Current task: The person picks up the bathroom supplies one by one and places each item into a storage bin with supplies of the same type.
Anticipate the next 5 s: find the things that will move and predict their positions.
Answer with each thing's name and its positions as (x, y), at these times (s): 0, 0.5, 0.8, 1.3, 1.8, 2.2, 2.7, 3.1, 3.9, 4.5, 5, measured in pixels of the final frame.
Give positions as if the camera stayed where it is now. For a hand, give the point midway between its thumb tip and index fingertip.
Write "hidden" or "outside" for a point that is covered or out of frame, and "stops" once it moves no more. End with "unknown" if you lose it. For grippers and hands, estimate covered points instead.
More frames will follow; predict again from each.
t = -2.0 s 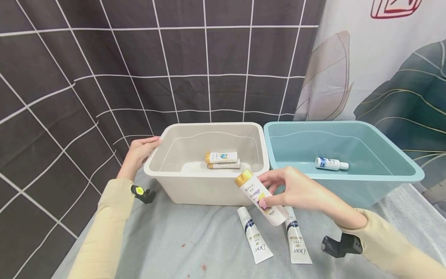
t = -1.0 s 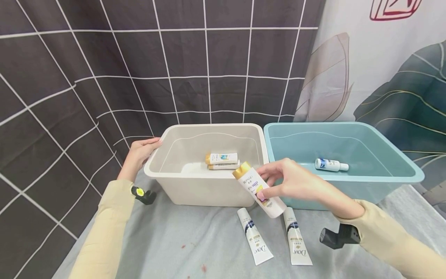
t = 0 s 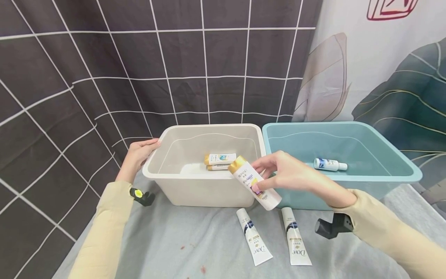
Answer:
white shampoo bottle with gold cap and purple label: (255, 184) (253, 181) (251, 178) (248, 173) (245, 169) (244, 165) (242, 160) (239, 155) (236, 150) (233, 148) (230, 147)
right hand: (254, 183) (252, 179) (250, 177) (249, 172) (247, 169) (245, 165) (242, 160) (241, 154) (237, 148) (234, 146) (230, 144)

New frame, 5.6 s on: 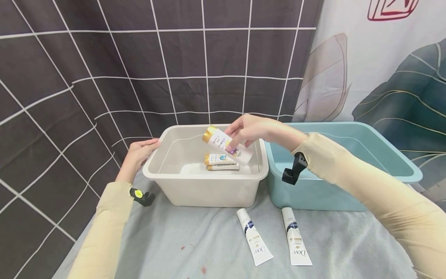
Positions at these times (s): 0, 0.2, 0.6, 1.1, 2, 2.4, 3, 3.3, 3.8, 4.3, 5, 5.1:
white shampoo bottle with gold cap and purple label: (227, 145) (226, 144) (225, 144) (223, 144) (218, 144) (217, 144) (215, 144) (213, 143) (212, 144) stops
right hand: (228, 144) (227, 143) (226, 143) (224, 143) (219, 143) (218, 143) (215, 143) (214, 142) (213, 143) stops

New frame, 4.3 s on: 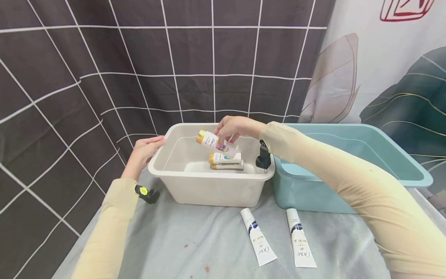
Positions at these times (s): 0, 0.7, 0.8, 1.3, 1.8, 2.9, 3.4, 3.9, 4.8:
white shampoo bottle with gold cap and purple label: (217, 144) (218, 146) (217, 146) (217, 148) (217, 150) (220, 154) (221, 155) stops
right hand: (218, 143) (218, 145) (218, 145) (217, 147) (218, 148) (219, 154) (219, 154) (219, 156) (219, 159)

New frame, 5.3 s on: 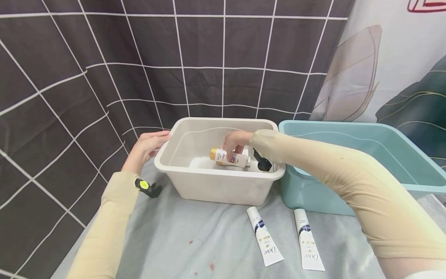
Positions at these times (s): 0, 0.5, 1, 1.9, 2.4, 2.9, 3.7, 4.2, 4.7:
white shampoo bottle with gold cap and purple label: (229, 157) (230, 160) (230, 161) (231, 163) (232, 163) stops
right hand: (229, 157) (231, 159) (232, 161) (234, 162) (235, 163) (235, 166) (236, 167) (236, 166) (235, 161)

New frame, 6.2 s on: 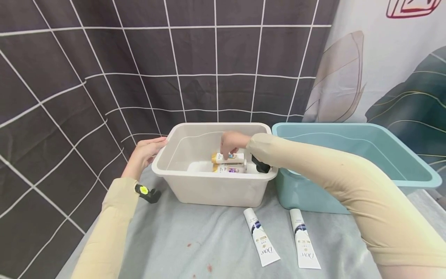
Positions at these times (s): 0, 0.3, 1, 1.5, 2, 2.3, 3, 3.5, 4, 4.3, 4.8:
right hand: (228, 157) (225, 155) (224, 146) (226, 142) (227, 139) (230, 139) (237, 143) (244, 147) (250, 150) (255, 151) (262, 157)

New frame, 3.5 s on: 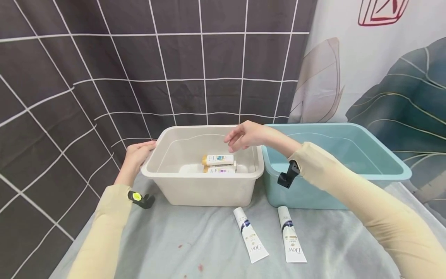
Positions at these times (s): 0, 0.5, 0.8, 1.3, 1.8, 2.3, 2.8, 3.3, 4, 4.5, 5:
left hand: (156, 144) (153, 143) (150, 141) (152, 144) (153, 150) (161, 158) (181, 166) (215, 182) (243, 206) (243, 212) (245, 219)
right hand: (231, 147) (237, 150) (242, 151) (248, 156) (256, 159) (266, 159) (277, 158) (288, 155) (304, 153) (314, 152) (324, 152)

